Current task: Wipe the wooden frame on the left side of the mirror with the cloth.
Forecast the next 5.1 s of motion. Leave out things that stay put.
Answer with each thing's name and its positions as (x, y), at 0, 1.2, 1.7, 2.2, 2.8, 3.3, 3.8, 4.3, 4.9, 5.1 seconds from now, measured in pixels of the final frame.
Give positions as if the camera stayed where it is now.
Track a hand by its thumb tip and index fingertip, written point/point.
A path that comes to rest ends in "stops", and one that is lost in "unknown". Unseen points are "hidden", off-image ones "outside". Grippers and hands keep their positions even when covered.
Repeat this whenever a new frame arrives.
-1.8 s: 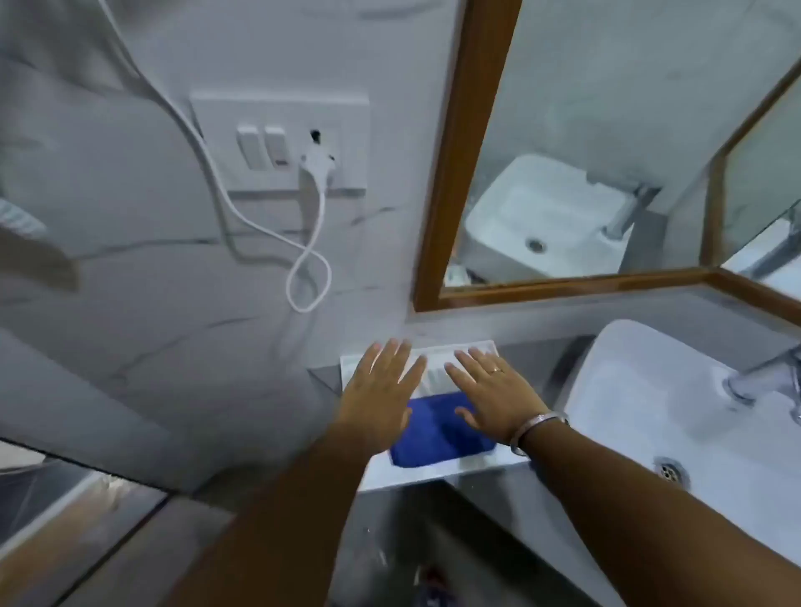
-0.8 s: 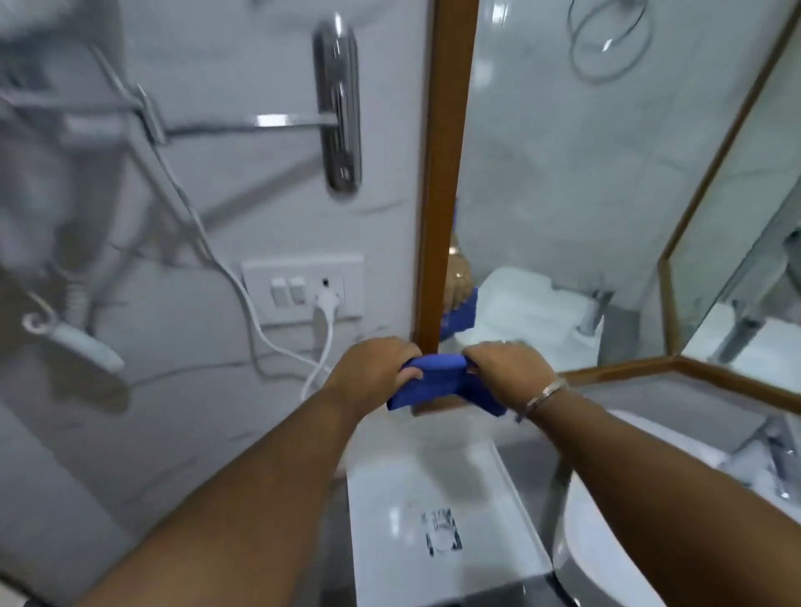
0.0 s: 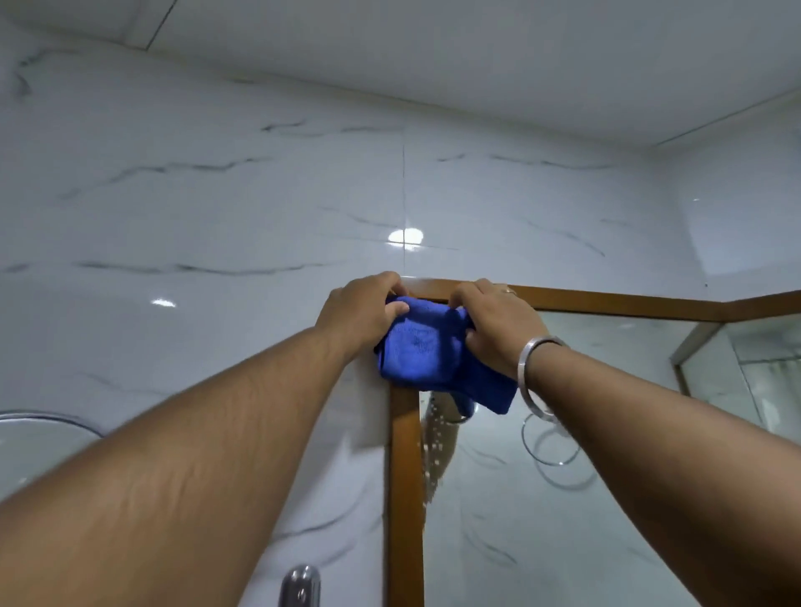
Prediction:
blue cloth: (438, 350) (407, 455) (408, 436) (415, 317) (411, 351) (422, 486) (419, 354) (415, 510) (419, 504) outside
left hand: (403, 303)/(404, 301) (383, 326)/(372, 283) (382, 328)/(371, 284) (381, 328)/(371, 284) (382, 330)/(373, 284) (375, 390)/(365, 339) (368, 425)/(361, 372) (374, 462)/(361, 406) (373, 468)/(361, 410) (381, 489)/(363, 430)
right hand: (477, 325)/(457, 306) (421, 477)/(428, 442) (412, 461)/(414, 412) (419, 306)/(429, 266) (417, 353)/(431, 300) (415, 543)/(425, 461) (420, 354)/(423, 306) (420, 536)/(414, 480) (426, 530)/(432, 460) outside

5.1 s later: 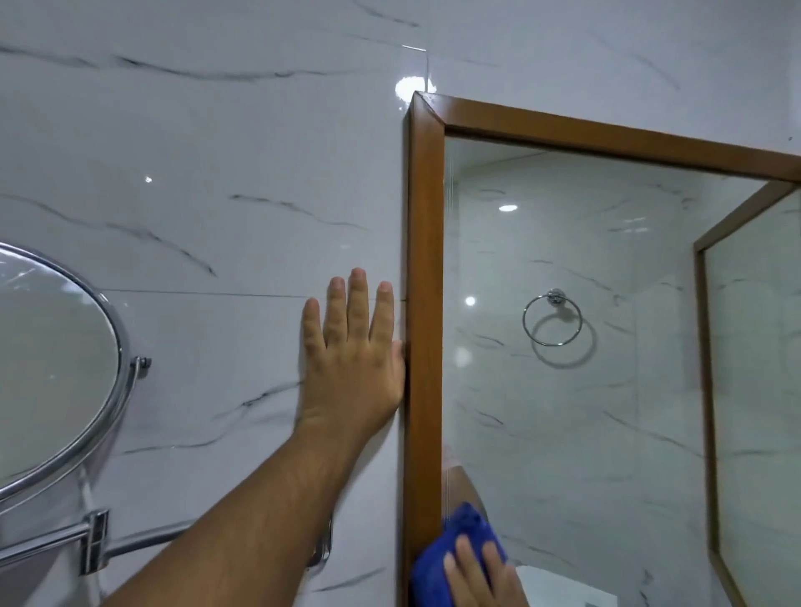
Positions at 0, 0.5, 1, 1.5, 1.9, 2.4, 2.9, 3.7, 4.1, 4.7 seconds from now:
blue cloth: (453, 557) (453, 216) outside (454, 242) (455, 505) outside (452, 438) outside outside outside
left hand: (396, 345)/(376, 284) (398, 343)/(379, 282) (398, 341)/(377, 281) (397, 343)/(379, 282) (394, 393)/(383, 337) (390, 479)/(391, 431) (387, 540)/(388, 485) (390, 537)/(387, 488) (389, 533)/(386, 486) (389, 540)/(388, 489)
right hand: outside/(431, 558) (452, 208)/(458, 157) outside/(410, 573) (452, 236)/(457, 185) (450, 520)/(450, 454) outside (449, 456)/(454, 394) outside outside outside

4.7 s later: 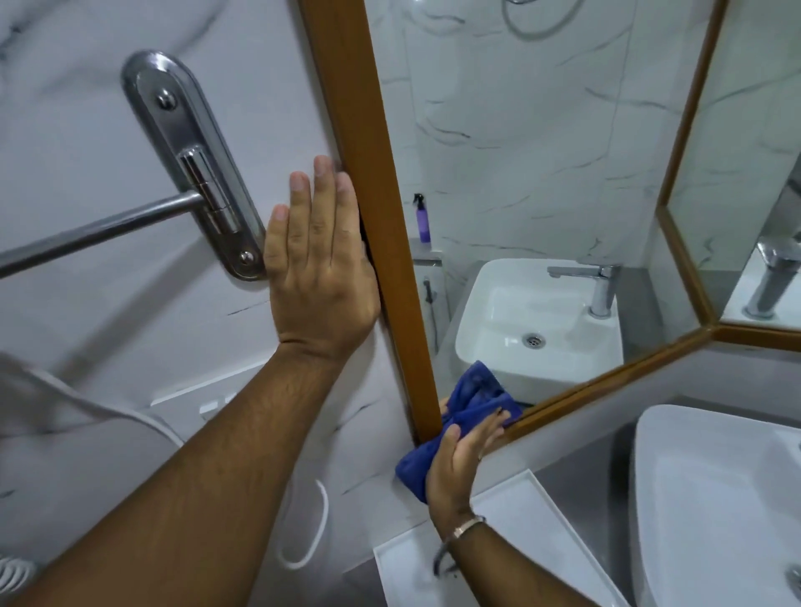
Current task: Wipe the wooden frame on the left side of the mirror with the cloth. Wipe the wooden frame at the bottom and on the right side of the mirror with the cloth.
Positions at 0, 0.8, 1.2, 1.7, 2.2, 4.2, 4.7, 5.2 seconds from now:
blue cloth: (453, 441) (544, 393) (589, 364) (510, 392) (619, 354) hidden (652, 345) (697, 318)
left hand: (345, 234)/(321, 170) (475, 290)/(530, 231) (486, 282)/(566, 212) (485, 291)/(573, 206) (493, 274)/(572, 195) (508, 263)/(577, 179) (504, 256)/(568, 181) (495, 253)/(559, 172)
right hand: (454, 421)/(500, 406) (566, 372)/(595, 373) (623, 344)/(645, 346) (527, 368)/(561, 376) (634, 344)/(650, 339) unknown

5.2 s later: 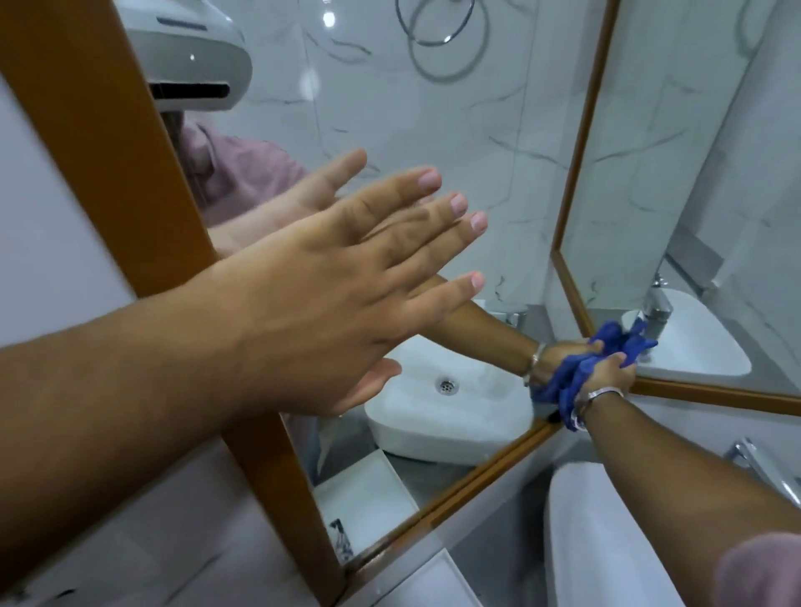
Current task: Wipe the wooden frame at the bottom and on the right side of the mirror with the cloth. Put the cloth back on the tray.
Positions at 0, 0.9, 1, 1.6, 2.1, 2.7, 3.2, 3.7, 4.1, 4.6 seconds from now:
blue cloth: (598, 373) outside outside outside hidden (207, 101) (349, 549) (353, 545) outside outside
right hand: (617, 352)/(617, 354) outside outside unknown

